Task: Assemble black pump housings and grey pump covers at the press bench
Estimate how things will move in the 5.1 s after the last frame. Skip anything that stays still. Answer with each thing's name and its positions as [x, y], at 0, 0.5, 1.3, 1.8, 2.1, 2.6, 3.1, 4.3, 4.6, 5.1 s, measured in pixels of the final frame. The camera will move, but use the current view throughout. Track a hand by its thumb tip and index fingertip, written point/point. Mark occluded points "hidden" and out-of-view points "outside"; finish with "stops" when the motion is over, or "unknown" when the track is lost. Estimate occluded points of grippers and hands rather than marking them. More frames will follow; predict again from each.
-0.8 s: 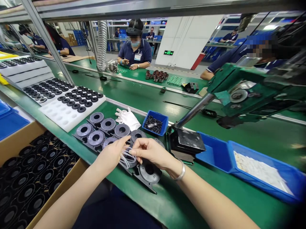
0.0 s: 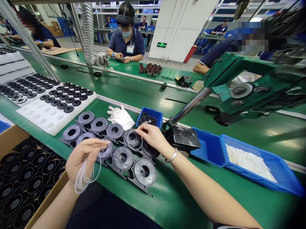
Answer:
bunch of translucent white sealing rings: [87, 172] [112, 175] [116, 175] [122, 180] [118, 167] [127, 183] [125, 188] [131, 188] [133, 191] [141, 198]
translucent white sealing ring: hidden hidden hidden hidden hidden [136, 164] [150, 147] stops
left hand: [96, 150]/[100, 152] [125, 150]/[132, 143] [128, 153]/[135, 145] [132, 155]/[138, 144] [125, 145]/[130, 139] [131, 163]/[140, 151] [139, 164]/[146, 153] [143, 166]/[153, 157] [146, 168]/[154, 158] [148, 173]/[156, 158]
right hand: [136, 131]/[138, 134] [133, 128]/[134, 130] [138, 128]/[138, 131] [141, 129]/[142, 131] [136, 145]/[137, 147] [144, 157]/[147, 160] [157, 140]/[156, 143] [159, 139]/[155, 140] [161, 142]/[158, 144] [163, 146]/[160, 149]

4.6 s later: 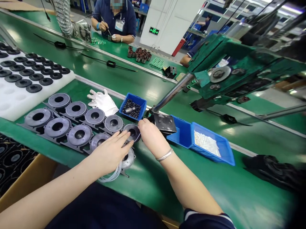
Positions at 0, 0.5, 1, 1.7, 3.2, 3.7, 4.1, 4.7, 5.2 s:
bunch of translucent white sealing rings: [110, 173] [118, 178] [114, 172] [109, 174] [63, 160] outside [14, 162] [21, 160] [25, 157]
translucent white sealing ring: hidden hidden hidden hidden [63, 152] [28, 130] [32, 117] [37, 115] [39, 116]
left hand: [125, 151]/[133, 142] [127, 156]/[136, 142] [124, 147]/[129, 139] [124, 153]/[130, 141] [63, 138]/[72, 131] outside/[10, 133] [25, 137]/[24, 122] [33, 135]/[31, 121] [35, 134]/[38, 122]
right hand: [142, 127]/[139, 129] [143, 130]/[141, 133] [136, 127]/[136, 129] [143, 134]/[139, 126] [54, 151]/[69, 153] [24, 118]/[45, 122] [25, 105]/[41, 110] [41, 106]/[49, 111] [42, 107]/[48, 109]

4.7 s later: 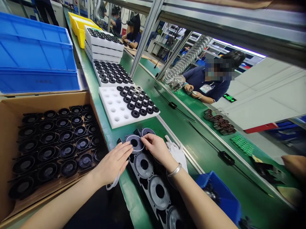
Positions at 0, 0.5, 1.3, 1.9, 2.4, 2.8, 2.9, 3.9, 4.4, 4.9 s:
bunch of translucent white sealing rings: [113, 183] [114, 179] [118, 181] [118, 181] [123, 186] [123, 194] [120, 203] [123, 206] [124, 209] [128, 217]
translucent white sealing ring: hidden hidden hidden hidden hidden [137, 183] [138, 186] [144, 165] stops
left hand: [126, 160]/[134, 150] [125, 159]/[134, 151] [128, 159]/[138, 152] [128, 158]/[137, 150] [132, 160]/[136, 151] [136, 172]/[142, 159] [137, 176]/[144, 161] [132, 180]/[144, 174] [136, 183]/[147, 177] [138, 185]/[150, 178]
right hand: [142, 138]/[141, 143] [139, 137]/[141, 140] [144, 138]/[143, 141] [143, 136]/[145, 140] [136, 192]/[138, 189] [147, 184]/[147, 187] [149, 182]/[150, 185] [151, 155]/[150, 158] [152, 156]/[152, 159] [157, 160]/[157, 162]

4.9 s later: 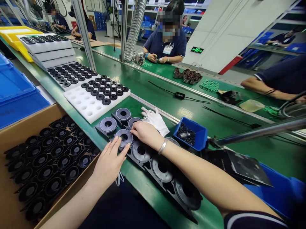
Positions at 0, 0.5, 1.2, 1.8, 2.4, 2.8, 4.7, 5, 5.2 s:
bunch of translucent white sealing rings: [119, 179] [122, 170] [123, 191] [127, 193] [130, 193] [131, 194] hidden [141, 208] [143, 209]
translucent white sealing ring: hidden hidden [143, 155] [140, 151] [140, 151] [139, 149] [144, 153] stops
translucent white sealing ring: hidden hidden hidden hidden hidden hidden [163, 194] [175, 180] [167, 172]
left hand: [122, 155]/[129, 145] [122, 147]/[126, 139] [127, 165]/[135, 151] [131, 171]/[141, 162] [134, 172]/[144, 162] [135, 173]/[145, 162] unknown
right hand: [132, 130]/[134, 131] [124, 173]/[131, 172] [148, 145]/[151, 150] [142, 141]/[143, 142] [143, 138]/[142, 140] [142, 139]/[141, 141] [172, 194]/[168, 187] [183, 173]/[183, 178] [175, 163]/[175, 168]

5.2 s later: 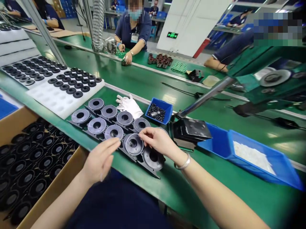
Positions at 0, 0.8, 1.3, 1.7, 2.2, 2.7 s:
bunch of translucent white sealing rings: [105, 173] [119, 178] [123, 184] [127, 168] [157, 159] [153, 156]
left hand: [112, 156]/[121, 144] [125, 161]/[136, 153] [132, 163]/[140, 152] [131, 149]/[135, 139] [146, 165]/[151, 149] [144, 170]/[154, 165]
right hand: [139, 135]/[141, 140] [136, 132]/[137, 135] [142, 136]/[144, 139] [138, 163]/[140, 161] [160, 153]/[160, 153] [159, 147]/[160, 149]

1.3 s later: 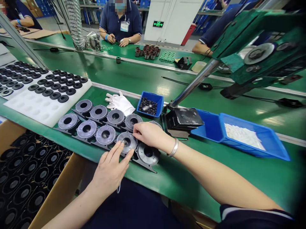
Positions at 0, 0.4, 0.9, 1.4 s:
bunch of translucent white sealing rings: [119, 186] [120, 170] [150, 155] [148, 152]
left hand: [126, 162]/[133, 150] [122, 149]/[126, 138] [140, 163]/[142, 146] [139, 167]/[149, 161]
right hand: [134, 133]/[136, 135] [128, 164]/[131, 161] [152, 149]/[153, 149] [152, 142]/[153, 144]

